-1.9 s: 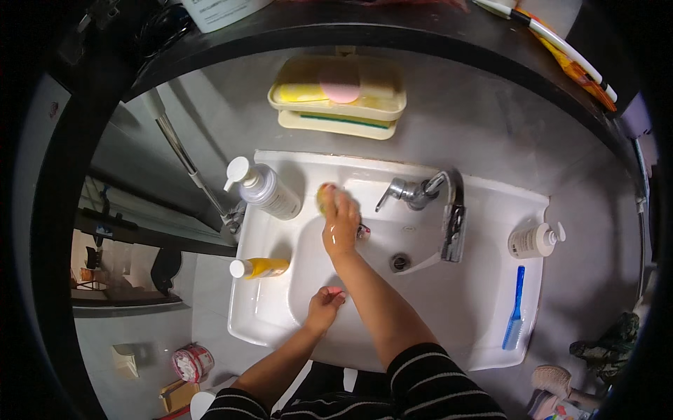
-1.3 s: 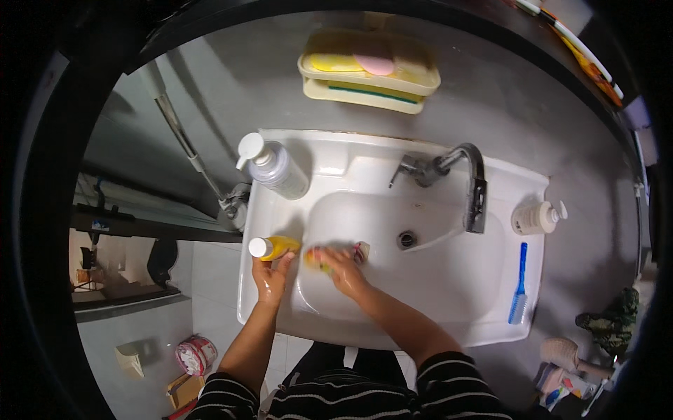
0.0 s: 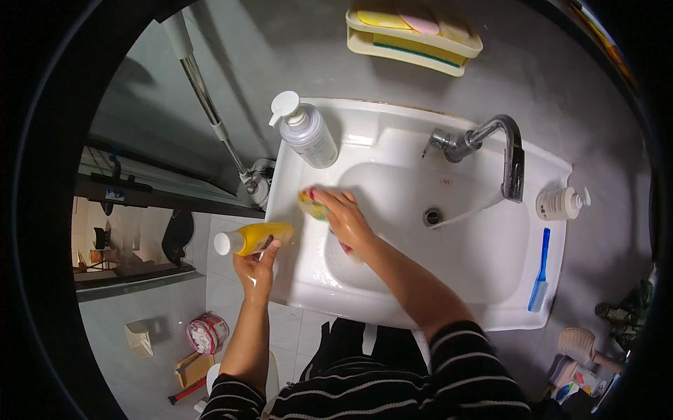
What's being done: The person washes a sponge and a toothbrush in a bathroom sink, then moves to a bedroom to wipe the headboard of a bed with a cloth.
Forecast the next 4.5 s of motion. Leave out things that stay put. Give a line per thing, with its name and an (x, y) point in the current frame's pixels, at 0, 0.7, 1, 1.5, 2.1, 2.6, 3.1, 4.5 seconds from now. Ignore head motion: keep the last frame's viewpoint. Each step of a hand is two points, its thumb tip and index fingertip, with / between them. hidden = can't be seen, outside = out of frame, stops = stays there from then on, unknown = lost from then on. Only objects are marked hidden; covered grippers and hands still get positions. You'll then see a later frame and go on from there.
multicolored striped cloth: (316, 206) (430, 264) (435, 213) (367, 264) (403, 281) (426, 268) (458, 240) (525, 239)
yellow bottle with white cap: (256, 238) (302, 210) (296, 207) stops
left hand: (279, 243)/(263, 231) (318, 218)/(299, 201) (309, 214)/(290, 198) (294, 239)/(268, 230) (387, 254)/(380, 240) (395, 267)/(388, 255) (390, 253)/(381, 244) (485, 249)/(484, 241)
right hand: (332, 211)/(317, 195) (433, 267)/(426, 252) (442, 209)/(436, 210) (367, 272)/(367, 254) (401, 290)/(408, 275) (422, 267)/(426, 261) (456, 241)/(463, 244) (518, 247)/(534, 232)

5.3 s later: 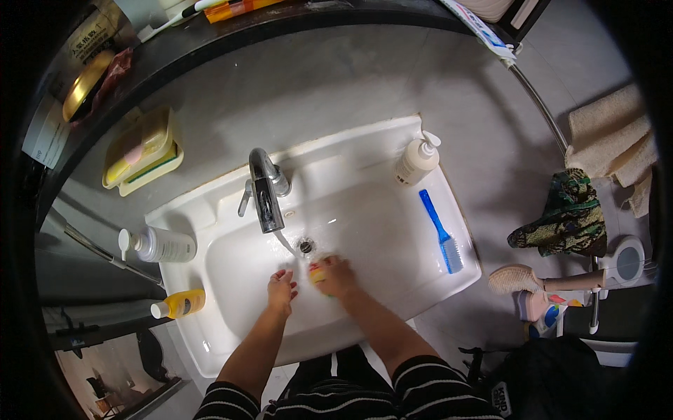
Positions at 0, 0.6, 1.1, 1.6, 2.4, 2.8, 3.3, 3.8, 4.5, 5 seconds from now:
multicolored striped cloth: (321, 273) (407, 231) (359, 246) (307, 262) (440, 211) (382, 290) (418, 256) (255, 352) (309, 292) (263, 277)
blue scrub brush: (441, 232) (441, 232) (422, 224) (287, 281) (309, 279) (295, 288) (265, 295) (230, 316) (244, 321) (244, 312)
left hand: (290, 272)/(286, 271) (358, 262)/(353, 254) (433, 256)/(441, 244) (273, 258)/(283, 258) (315, 252)/(312, 259) (299, 267)/(295, 269) (272, 275)/(268, 271) (237, 304)/(233, 293) (254, 308)/(250, 301) (250, 297)/(241, 290)
right hand: (318, 282)/(321, 264) (409, 237)/(415, 224) (368, 276)/(377, 259) (313, 249)/(305, 251) (442, 226)/(447, 208) (380, 298)/(392, 286) (424, 266)/(428, 252) (262, 364)/(256, 361) (309, 299)/(313, 290) (264, 283)/(260, 276)

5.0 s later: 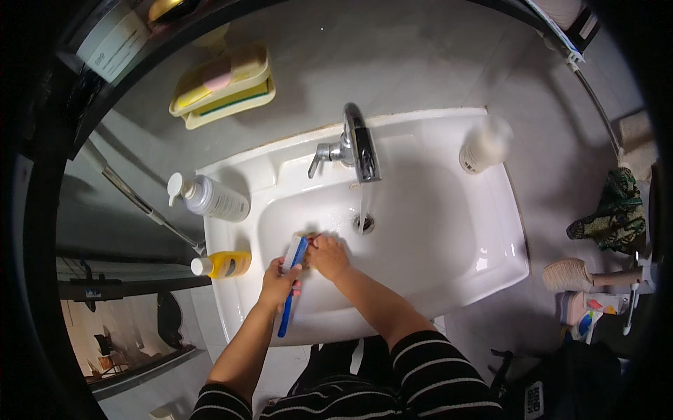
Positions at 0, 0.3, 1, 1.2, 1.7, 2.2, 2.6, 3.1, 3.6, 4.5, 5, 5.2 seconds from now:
multicolored striped cloth: (312, 250) (359, 214) (399, 256) (383, 250) (399, 264) (435, 262) (489, 263) (390, 234) (350, 215) (355, 239) (353, 242) (342, 223)
blue scrub brush: (291, 281) (305, 280) (368, 225) (359, 227) (343, 258) (410, 241) (486, 211) (495, 227) stops
left hand: (301, 266)/(289, 259) (312, 262)/(305, 259) (369, 235)/(358, 214) (366, 229)/(354, 223) (330, 230)/(351, 244) (415, 227)/(409, 221) (483, 207)/(480, 215) (395, 226)/(400, 227) (350, 221)/(349, 209) (340, 216)/(361, 213) (338, 210)/(359, 222) (301, 170)/(299, 174)
right hand: (313, 256)/(309, 249) (364, 212)/(370, 210) (398, 232)/(396, 241) (386, 225)/(385, 233) (396, 240)/(397, 249) (448, 238)/(440, 249) (509, 246)/(497, 254) (400, 223)/(400, 219) (359, 202)/(362, 198) (356, 220)/(367, 219) (360, 210)/(355, 208) (335, 208)/(338, 197)

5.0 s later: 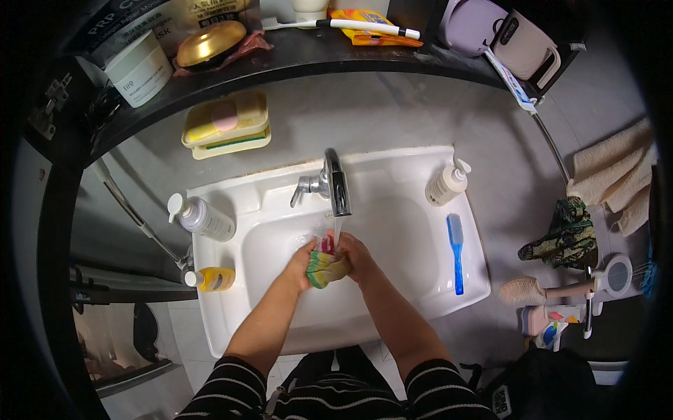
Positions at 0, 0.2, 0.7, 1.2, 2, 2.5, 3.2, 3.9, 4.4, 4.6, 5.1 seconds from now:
multicolored striped cloth: (327, 265) (318, 247) (328, 272) (333, 268) (343, 282) (342, 278) (311, 265) (351, 252) (360, 284) (355, 267) (359, 290)
left hand: (315, 236)/(333, 247) (284, 199)/(282, 201) (304, 245)/(344, 260) (349, 288)/(342, 281) (357, 304)/(351, 292) (357, 299)/(349, 293) (280, 233)/(304, 242) (313, 254)/(306, 243) (358, 293)/(359, 295) (351, 226)/(351, 217) (335, 237)/(382, 234)
right hand: (334, 236)/(329, 235) (313, 234)/(315, 224) (324, 245)/(326, 256) (330, 249)/(338, 250) (330, 250)/(340, 267) (334, 253)/(341, 267) (352, 292)/(347, 279) (391, 243)/(389, 253) (391, 261)/(351, 255) (363, 268)/(316, 253) (419, 275)/(359, 249)

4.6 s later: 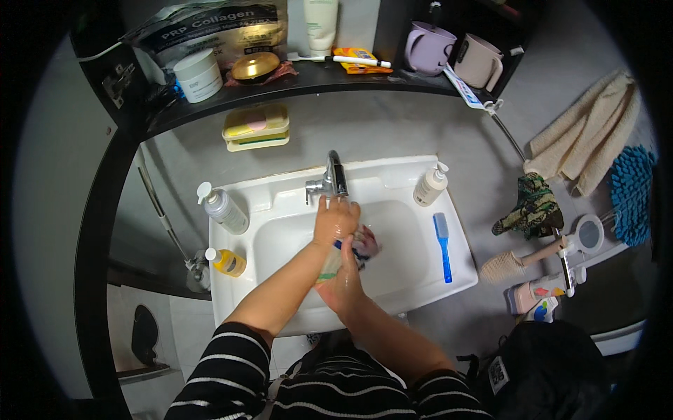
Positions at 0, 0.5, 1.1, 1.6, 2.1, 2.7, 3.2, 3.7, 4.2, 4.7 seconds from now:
multicolored striped cloth: (352, 252) (356, 271) (360, 263) (367, 245) (401, 269) (457, 252) stops
left hand: (349, 213)/(349, 205) (336, 212)/(372, 210) (341, 234)/(378, 226) (374, 232)/(388, 238) (399, 242)/(417, 251) (386, 244)/(386, 227) (301, 214)/(303, 197) (354, 217)/(356, 224) (312, 214)/(289, 209) (346, 247)/(346, 244)
right hand: (358, 237)/(321, 229) (404, 245)/(355, 226) (383, 189)/(340, 178) (395, 252)/(380, 246) (421, 254)/(417, 255) (461, 241)/(401, 225) (322, 218)/(322, 218) (345, 243)/(345, 241) (348, 257)/(341, 248) (332, 250)/(333, 250)

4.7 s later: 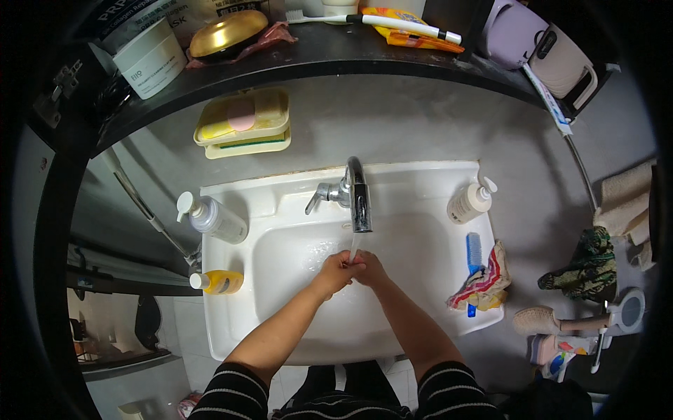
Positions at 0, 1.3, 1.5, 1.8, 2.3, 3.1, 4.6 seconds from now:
green camouflage cloth: (584, 268) (584, 268) (588, 262) (591, 260) (418, 348) (487, 312) (587, 277)
left hand: (361, 268)/(361, 264) (379, 272)/(369, 255) (420, 289)/(412, 268) (449, 241)/(468, 231) (377, 267)/(453, 252) (477, 359)/(506, 305) (547, 277)/(556, 238)
right hand: (344, 266)/(346, 265) (459, 276)/(475, 269) (581, 269)/(581, 278) (540, 274)/(565, 270) (500, 302)/(407, 254) (518, 309)/(499, 283) unknown

